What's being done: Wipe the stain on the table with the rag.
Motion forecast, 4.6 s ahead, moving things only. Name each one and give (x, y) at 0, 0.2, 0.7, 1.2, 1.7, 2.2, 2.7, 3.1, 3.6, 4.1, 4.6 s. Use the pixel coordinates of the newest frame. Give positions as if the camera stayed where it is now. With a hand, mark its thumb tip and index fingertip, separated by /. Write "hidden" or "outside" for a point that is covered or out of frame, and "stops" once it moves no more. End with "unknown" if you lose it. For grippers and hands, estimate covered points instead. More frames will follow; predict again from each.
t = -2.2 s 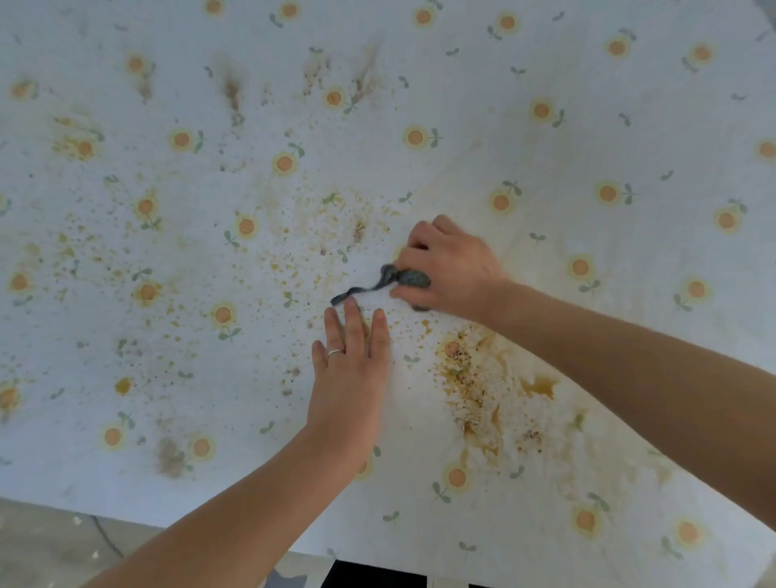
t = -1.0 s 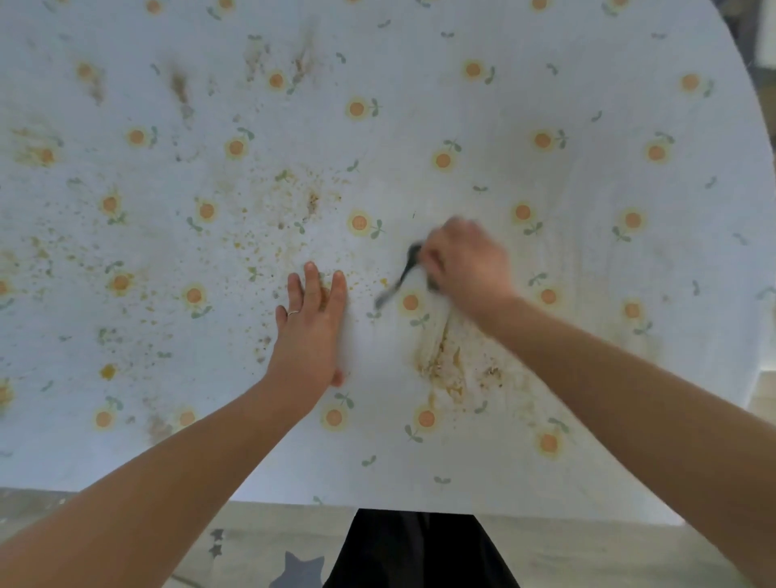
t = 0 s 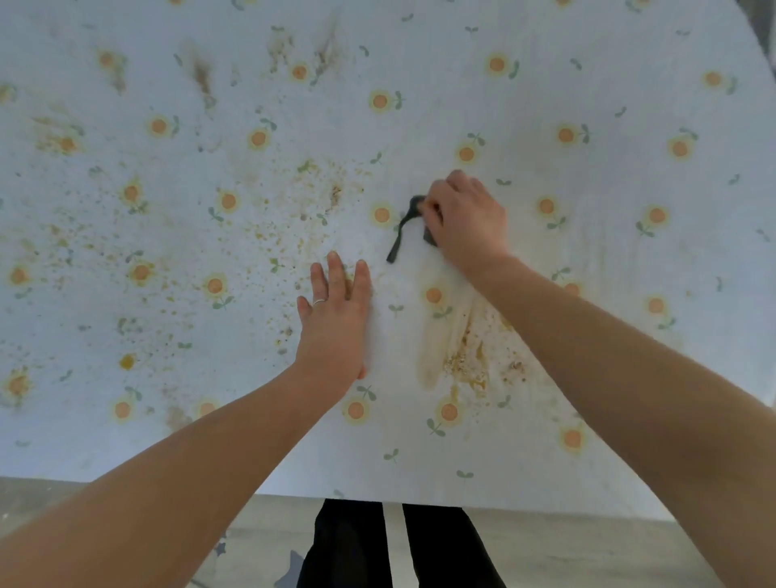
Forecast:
dark gray rag with hanging loop: (428, 218) (466, 233) (529, 229) (522, 285) (524, 336) (592, 350) (532, 374) (586, 410) (678, 452) (559, 425) (438, 380)
left hand: (361, 368)/(354, 260) (349, 356)/(352, 261) (353, 364)/(356, 261) (357, 369)/(360, 261) (357, 368)/(360, 259) (356, 371)/(360, 259) (364, 379)/(363, 259) (359, 373)/(364, 259) (356, 366)/(369, 263) (318, 371)/(322, 364) (239, 359)/(223, 374)
right hand: (426, 200)/(439, 205) (467, 218)/(480, 226) (544, 211)/(553, 220) (527, 270)/(532, 274) (538, 331)/(538, 341) (608, 347)/(615, 352) (545, 376)/(543, 387) (607, 414)/(600, 420) (709, 462)/(703, 463) (569, 417)/(578, 427) (440, 367)/(456, 371)

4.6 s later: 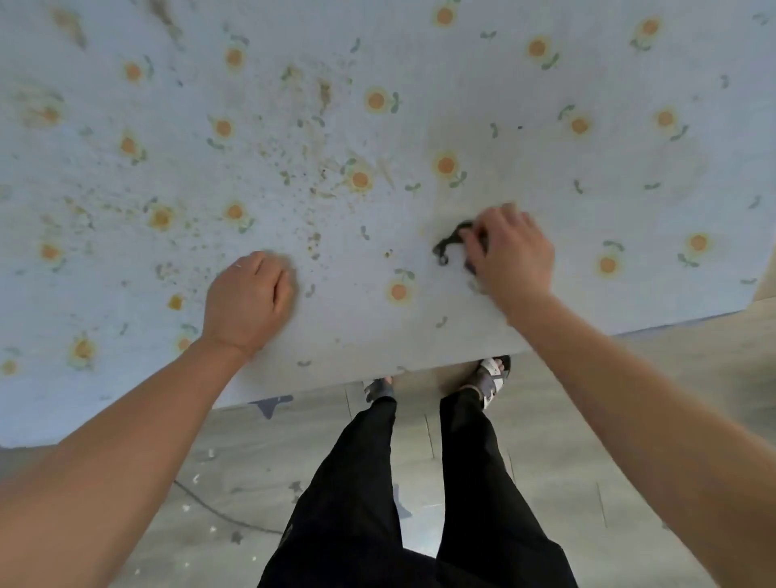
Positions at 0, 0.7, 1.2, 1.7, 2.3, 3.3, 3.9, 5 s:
dark gray rag with hanging loop: (469, 242) (421, 202) (427, 205) (395, 215) (395, 136) (364, 112) (400, 40) (316, 76)
left hand: (278, 270)/(268, 289) (269, 245)/(266, 255) (269, 243)/(266, 251) (268, 244)/(263, 257) (257, 157)/(250, 176) (254, 155)/(248, 172) (254, 153)/(248, 166) (253, 155)/(248, 173)
right hand: (468, 228)/(484, 229) (425, 186)/(436, 187) (427, 188)/(440, 193) (387, 198)/(407, 207) (393, 115)/(409, 126) (359, 97)/(374, 108) (400, 11)/(409, 15) (317, 61)/(326, 66)

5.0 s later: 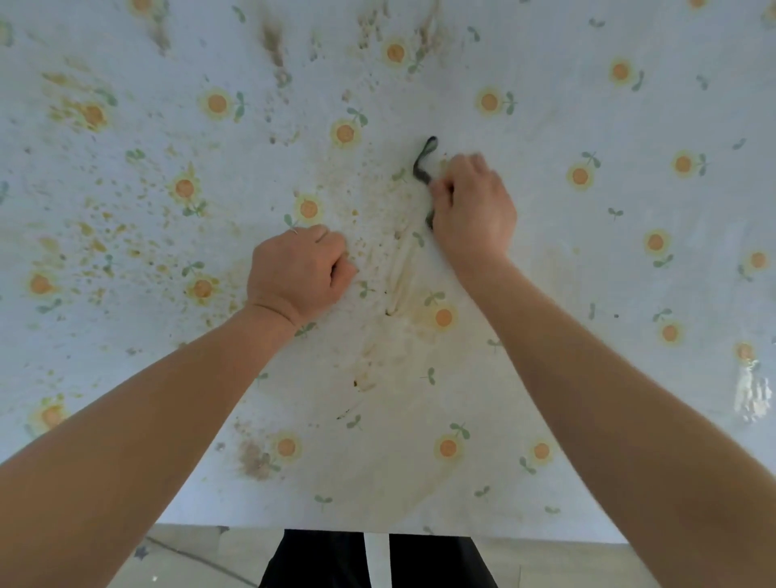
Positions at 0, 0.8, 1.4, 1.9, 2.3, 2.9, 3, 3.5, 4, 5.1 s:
dark gray rag with hanging loop: (435, 194) (426, 237) (406, 285) (381, 276) (384, 273) (386, 198) (399, 206) (392, 180) (422, 80) (373, 99)
left hand: (336, 252)/(322, 268) (335, 251)/(324, 267) (333, 248)/(322, 264) (325, 238)/(319, 248) (337, 243)/(318, 215) (332, 226)/(338, 122) (332, 225)/(339, 120) (317, 214)/(351, 93) (308, 201)/(356, 62) (303, 197)/(352, 50)
right hand: (442, 180)/(451, 191) (436, 222)/(444, 229) (407, 264)/(421, 269) (388, 261)/(399, 258) (385, 283)/(389, 274) (390, 197)/(404, 201) (404, 199)/(419, 202) (400, 170)/(412, 179) (435, 70)/(443, 81) (373, 95)/(389, 97)

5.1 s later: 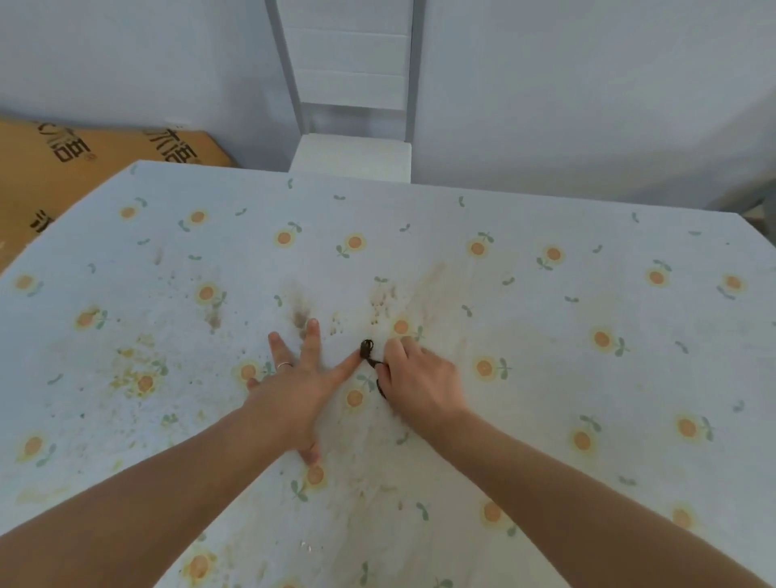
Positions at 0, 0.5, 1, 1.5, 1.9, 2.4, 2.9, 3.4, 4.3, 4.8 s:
dark gray rag with hanging loop: (381, 370) (375, 371) (375, 375) (377, 241) (493, 212) (512, 262) (379, 278) (382, 274) (291, 301) (276, 221)
left hand: (311, 463)/(363, 344) (311, 466)/(364, 344) (310, 463)/(365, 342) (316, 460)/(360, 340) (318, 463)/(364, 342) (319, 458)/(362, 338) (320, 458)/(360, 337) (319, 452)/(354, 355) (242, 400)/(268, 315) (239, 401)/(267, 315)
right hand: (381, 366)/(395, 368) (377, 369)/(391, 373) (377, 366)/(388, 370) (381, 235)/(395, 240) (512, 206)/(520, 214) (508, 259)/(518, 262) (372, 275)/(386, 278) (383, 268)/(396, 272) (287, 296)/(301, 294) (275, 231)/(285, 230)

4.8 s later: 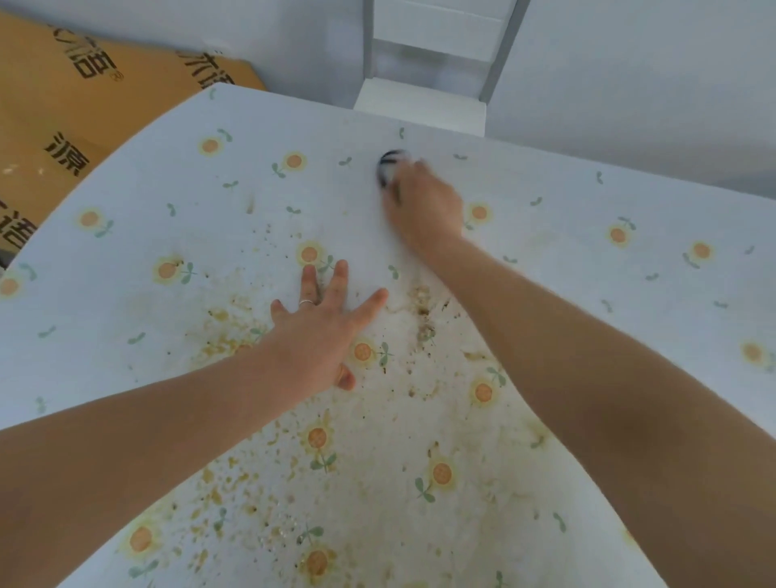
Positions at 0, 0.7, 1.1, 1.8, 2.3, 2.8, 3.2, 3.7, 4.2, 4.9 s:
dark gray rag with hanging loop: (394, 177) (408, 294) (394, 302) (410, 296) (420, 269) (425, 273) (383, 323) (468, 254) (592, 235) (691, 274)
left hand: (345, 382)/(381, 288) (350, 378)/(381, 283) (345, 378)/(381, 285) (346, 375)/(380, 283) (347, 377)/(379, 281) (345, 376)/(380, 279) (340, 380)/(383, 275) (336, 380)/(386, 271) (334, 379)/(387, 268) (335, 377)/(393, 263)
right hand: (393, 189)/(401, 189) (404, 292)/(416, 297) (408, 299)/(413, 302) (415, 292)/(428, 296) (427, 269)/(436, 275) (434, 272)/(443, 278) (388, 341)/(396, 336) (475, 265)/(476, 266) (600, 240)/(605, 249) (703, 278)/(703, 288)

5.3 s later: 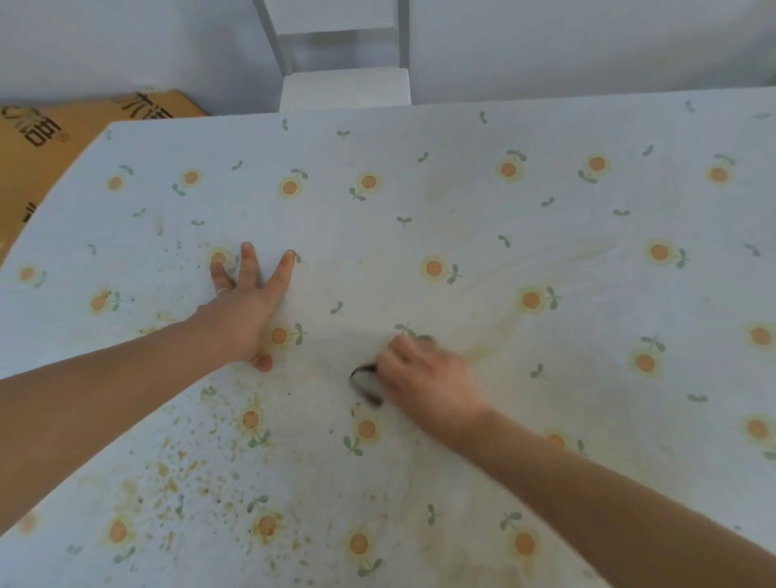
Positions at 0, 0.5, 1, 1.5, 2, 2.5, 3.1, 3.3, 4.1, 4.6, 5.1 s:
dark gray rag with hanging loop: (383, 370) (360, 384) (318, 417) (300, 385) (344, 333) (360, 329) (457, 368) (360, 465) (390, 479) (361, 540) outside
left hand: (263, 368)/(289, 249) (263, 370)/(290, 251) (266, 370)/(289, 252) (263, 364)/(289, 255) (264, 366)/(288, 255) (271, 383)/(282, 283) (242, 523)/(299, 418) (241, 517)/(296, 418) (248, 521)/(302, 410) stops
right hand: (385, 380)/(397, 374) (362, 389)/(377, 395) (325, 435)/(331, 429) (306, 394)/(315, 394) (349, 336)/(361, 342) (365, 328)/(377, 333) (458, 366)/(469, 378) (365, 473)/(374, 468) (397, 475)/(408, 484) (368, 541)/(382, 544) outside

